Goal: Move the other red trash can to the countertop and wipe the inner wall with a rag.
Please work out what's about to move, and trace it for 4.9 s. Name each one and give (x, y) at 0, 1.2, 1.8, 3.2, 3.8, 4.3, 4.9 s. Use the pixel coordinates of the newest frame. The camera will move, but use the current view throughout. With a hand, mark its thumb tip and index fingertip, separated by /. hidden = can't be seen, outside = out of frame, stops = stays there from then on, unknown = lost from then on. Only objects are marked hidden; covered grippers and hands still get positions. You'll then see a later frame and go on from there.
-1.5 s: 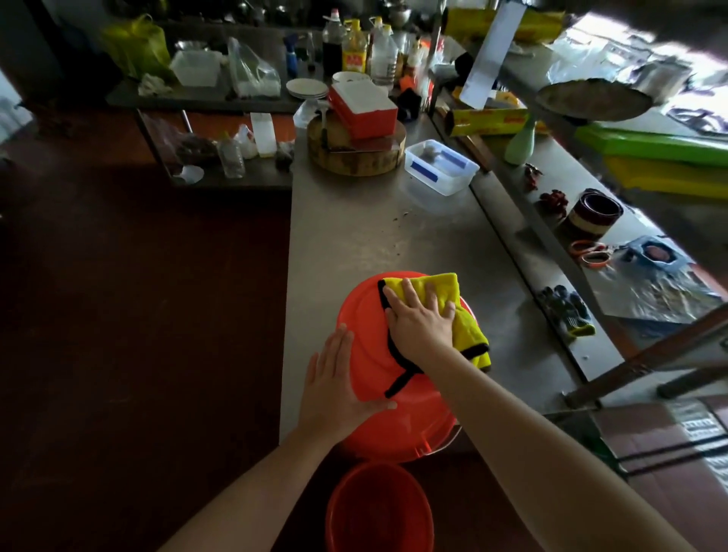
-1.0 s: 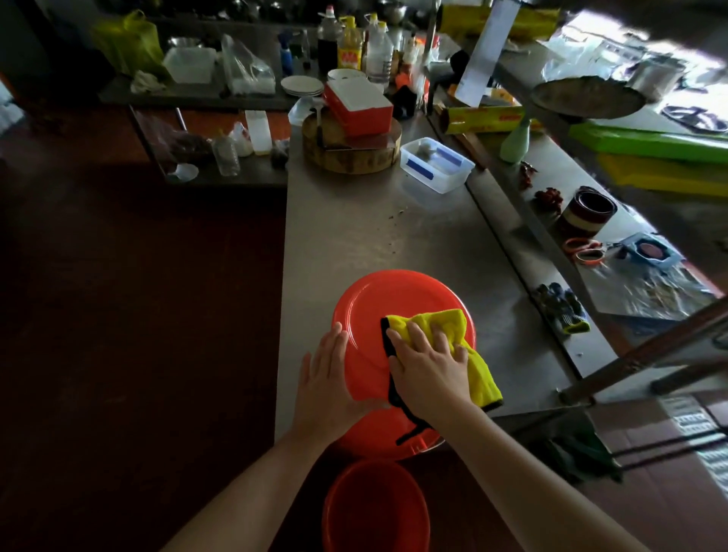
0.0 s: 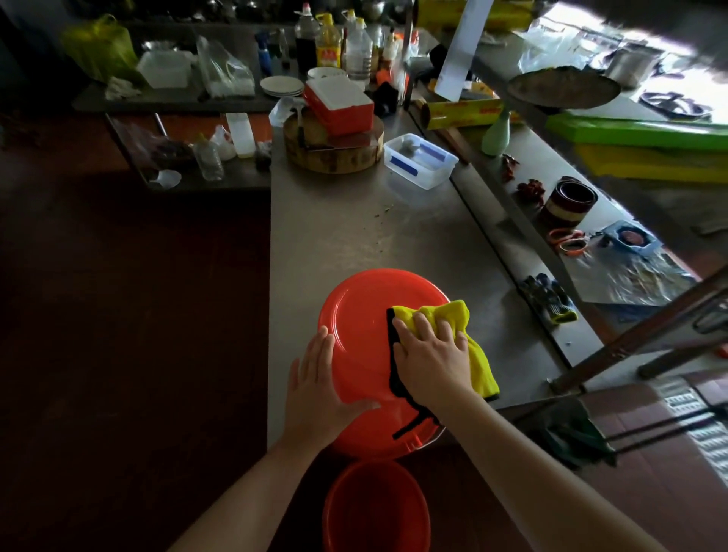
red plastic bucket with wire handle: (381, 364) (384, 359) (387, 360) (385, 356) (383, 357) (392, 350) (392, 352)
yellow rag with black trim: (446, 347) (438, 327) (387, 312) (381, 346) (382, 286) (447, 303) (463, 358)
left hand: (383, 401)/(326, 332) (388, 395)/(331, 330) (387, 394)/(329, 329) (378, 379)/(338, 332) (388, 397)/(324, 342) (393, 394)/(329, 339) (397, 394)/(336, 336)
right hand: (395, 341)/(397, 315) (422, 312)/(435, 283) (351, 316)/(334, 299) (353, 351)/(331, 328) (359, 278)/(337, 269) (437, 280)/(418, 260) (458, 352)/(448, 326)

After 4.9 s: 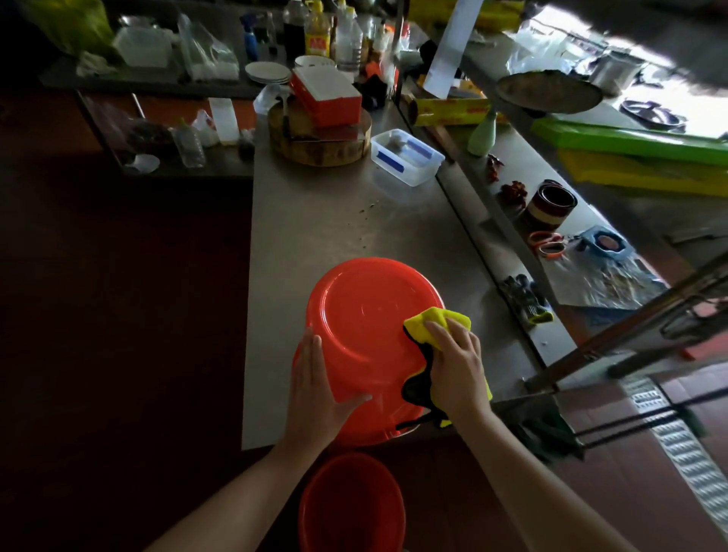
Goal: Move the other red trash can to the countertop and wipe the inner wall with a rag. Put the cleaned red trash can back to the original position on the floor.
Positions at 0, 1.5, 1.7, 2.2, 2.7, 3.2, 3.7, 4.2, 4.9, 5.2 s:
yellow rag with black trim: (441, 359) (364, 303) (387, 297) (427, 288) (484, 302) (525, 334) (510, 338) (483, 372) stops
left hand: (374, 394)/(315, 334) (319, 278)/(331, 275) (364, 265)/(375, 261) (442, 263)/(442, 251) (458, 276)/(464, 233) (513, 307)/(511, 296) (481, 331)/(486, 322) (479, 422)/(475, 387) (440, 296)/(429, 264) (372, 316)/(355, 278)
right hand: (437, 352)/(427, 326) (354, 277)/(355, 249) (380, 270)/(386, 248) (433, 252)/(438, 241) (515, 266)/(508, 254) (572, 312)/(567, 314) (542, 332)/(526, 314) (515, 419)/(499, 390) (455, 296)/(450, 274) (406, 316)/(414, 274)

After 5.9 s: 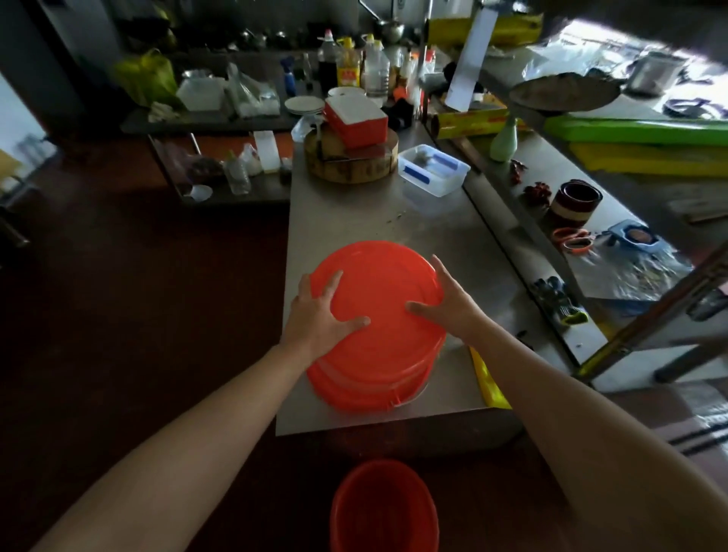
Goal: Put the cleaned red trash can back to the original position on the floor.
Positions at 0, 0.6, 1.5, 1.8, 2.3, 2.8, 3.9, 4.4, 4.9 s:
red plastic bucket with wire handle: (375, 326) (371, 362) (370, 399) (366, 402) (361, 448) (477, 499) outside (557, 526) (510, 501)
left hand: (370, 320)/(337, 270) (358, 347)/(330, 315) (372, 361)/(363, 310) (369, 361)/(358, 312) (348, 295)/(322, 267) (490, 361)/(486, 366) (587, 523)/(590, 529) (548, 524)/(549, 508) (508, 503)/(505, 481)
right hand: (403, 307)/(432, 256) (395, 322)/(401, 301) (386, 373)/(405, 327) (379, 342)/(377, 288) (380, 401)/(379, 355) (471, 523)/(465, 472) (664, 528)/(641, 521) (608, 519)/(593, 519) (544, 494)/(533, 497)

